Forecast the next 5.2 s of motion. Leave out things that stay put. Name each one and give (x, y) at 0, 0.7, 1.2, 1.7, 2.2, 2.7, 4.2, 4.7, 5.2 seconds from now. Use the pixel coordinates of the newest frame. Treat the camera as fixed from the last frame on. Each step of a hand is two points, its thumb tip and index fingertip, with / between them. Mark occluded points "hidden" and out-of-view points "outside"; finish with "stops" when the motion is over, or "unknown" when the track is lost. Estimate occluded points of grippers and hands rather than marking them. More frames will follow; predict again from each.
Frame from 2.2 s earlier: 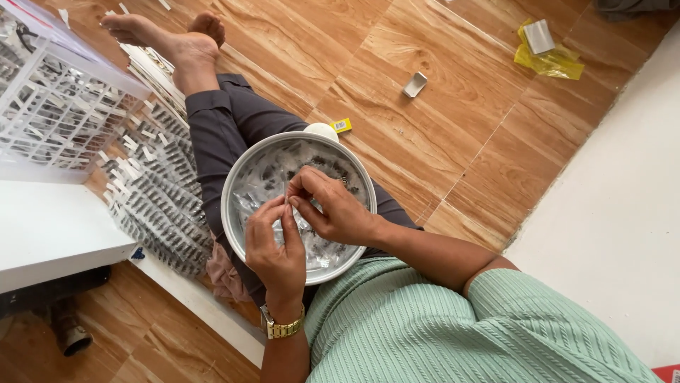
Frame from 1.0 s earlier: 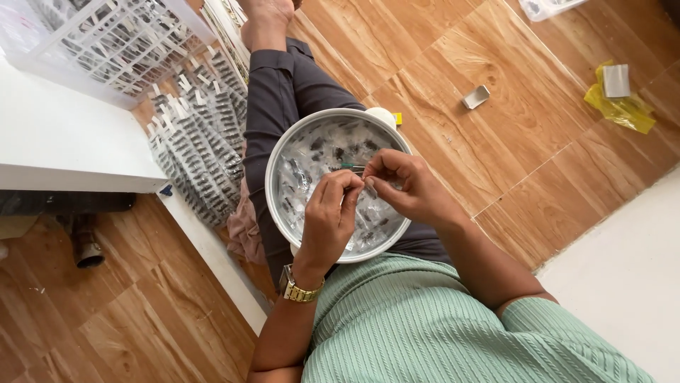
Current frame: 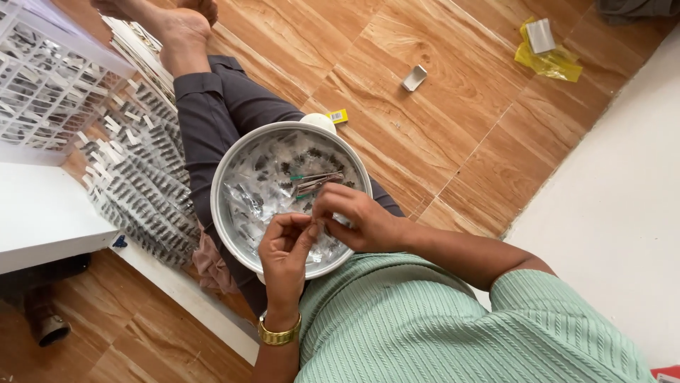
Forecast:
small clear packet of dark pieces: (316, 223) (320, 230) (311, 208) (306, 213) (305, 201) (286, 197) (260, 212) (271, 216) (227, 234)
left hand: (315, 226)/(307, 220) (319, 233)/(314, 235) (332, 216)/(304, 205) (303, 217)/(305, 214) (305, 207)/(302, 209) (294, 206)/(295, 208) (267, 211)/(270, 215) (295, 215)/(293, 219) (230, 228)/(225, 231)
right hand: (320, 218)/(313, 220) (323, 227)/(322, 228) (310, 203)/(309, 199) (309, 211)/(313, 211) (310, 203)/(313, 205) (301, 194)/(292, 187) (272, 210)/(277, 211) (270, 201)/(267, 202) (418, 71)/(418, 71)

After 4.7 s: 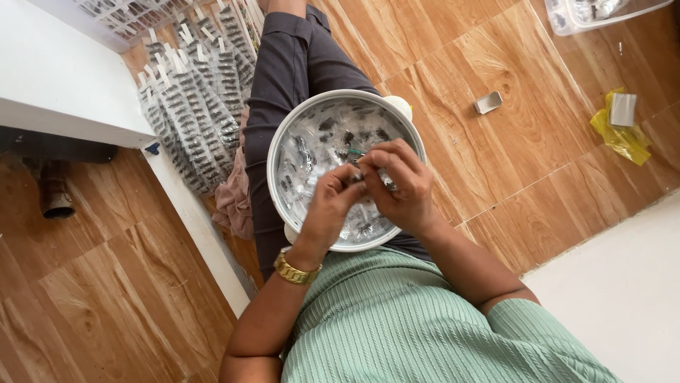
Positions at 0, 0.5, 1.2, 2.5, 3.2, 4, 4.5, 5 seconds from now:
round metal pot with white handles: (346, 170) (346, 170) (331, 177) stops
small clear packet of dark pieces: (356, 177) (285, 180) (280, 185) stops
left hand: (376, 185)/(373, 188) (291, 175)/(283, 176) (286, 187)/(281, 182) stops
right hand: (363, 162)/(362, 162) (507, 97)/(507, 97) (496, 101)/(501, 101) (486, 111)/(486, 107) (440, 115)/(433, 99) (464, 143)/(460, 151) (498, 103)/(492, 98) (474, 114)/(477, 115)

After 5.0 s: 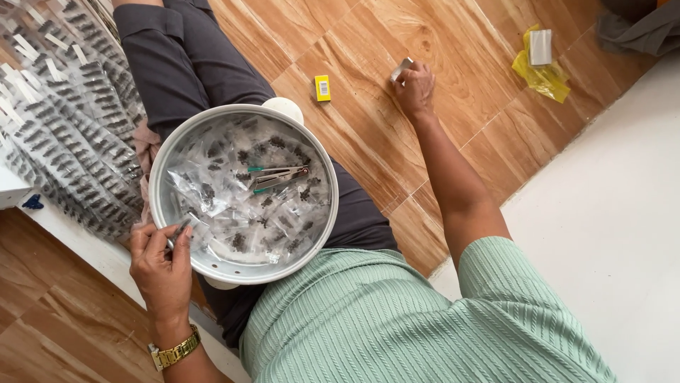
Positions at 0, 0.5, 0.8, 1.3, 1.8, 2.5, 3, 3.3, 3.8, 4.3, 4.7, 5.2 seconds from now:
round metal pot with white handles: (244, 195) (242, 197) (243, 197) (251, 192) (251, 192) (251, 192) (264, 173) (264, 149) (264, 139) (255, 136) (254, 133) (247, 133)
small clear packet of dark pieces: (180, 231) (182, 233) (190, 235) (181, 228) (174, 212) (213, 213) (271, 133) (262, 95) (267, 78) (259, 74) (258, 69) (255, 69)
small open cardboard box tray: (402, 70) (395, 82) stops
left hand: (188, 230)/(180, 228) (190, 235)/(180, 232) (194, 239)/(185, 234) (188, 227)/(182, 222) (169, 228)/(172, 227) (151, 239)/(144, 234) (86, 109)/(85, 104) (81, 46)/(87, 18) (99, 17)/(88, 6) (92, 5)/(90, 2) (94, 11)/outside (81, 9)/(90, 22)
right hand: (395, 83)/(399, 84) (371, 166)/(398, 138) (352, 162)/(378, 128) (338, 129)/(337, 127) (207, 197)/(226, 204) (216, 222)/(217, 216) (271, 125)/(272, 120) (265, 85)/(265, 78) (272, 73)/(269, 63) (265, 69)/(261, 59) stops

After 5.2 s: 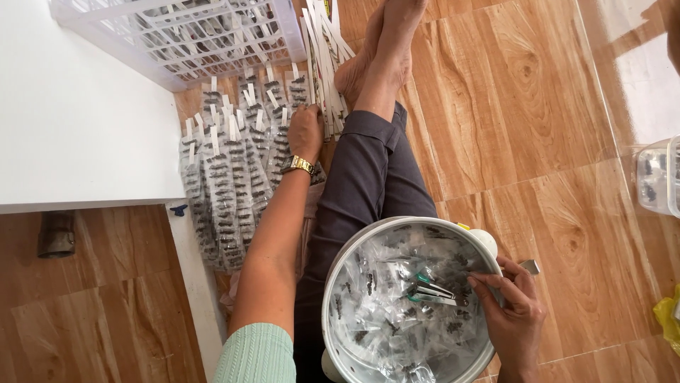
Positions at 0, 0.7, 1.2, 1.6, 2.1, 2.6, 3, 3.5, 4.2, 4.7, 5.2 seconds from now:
round metal pot with white handles: (411, 304) (411, 304) (408, 306) (393, 312) (369, 349) (366, 355) stops
small clear packet of dark pieces: (464, 281) (465, 282) (464, 284) (452, 303) (425, 351) outside outside outside outside outside outside
bunch of white paper strips: hidden (316, 75) (315, 66) (331, 153) (348, 296) (340, 320) (340, 320) (340, 320) (340, 320) (334, 320) (322, 344)
left hand: (316, 113)/(316, 123) (316, 112)/(316, 120) (311, 109)/(312, 116) (309, 221)/(310, 228) outside outside outside outside outside outside outside
right hand: (472, 282)/(476, 275) (472, 281)/(475, 274) (470, 285)/(471, 279) (454, 300)/(457, 295) (421, 347)/(425, 343) outside outside outside/(377, 382) outside/(345, 380) (314, 379)/outside outside

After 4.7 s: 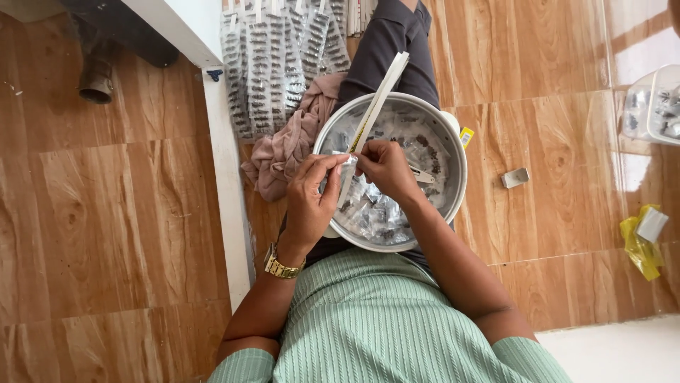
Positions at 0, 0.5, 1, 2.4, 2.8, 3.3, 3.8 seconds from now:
small clear packet of dark pieces: (344, 162) (364, 178) (404, 175) (423, 152) (430, 151) stops
long white paper strip: hidden (426, 97) (455, 69) (594, 122) (525, 73) (534, 67) (510, 55)
left hand: (337, 164)/(351, 155) (373, 171)/(364, 152) (415, 164)/(407, 167) (420, 144)/(417, 146) (427, 149)/(424, 153) (432, 152)/(426, 150) (429, 150)/(424, 156)
right hand: (352, 157)/(357, 169) (406, 136)/(402, 145) (426, 132)/(425, 132) (433, 151)/(443, 144) (441, 144)/(454, 141) (435, 144)/(451, 130) (436, 141)/(439, 137)

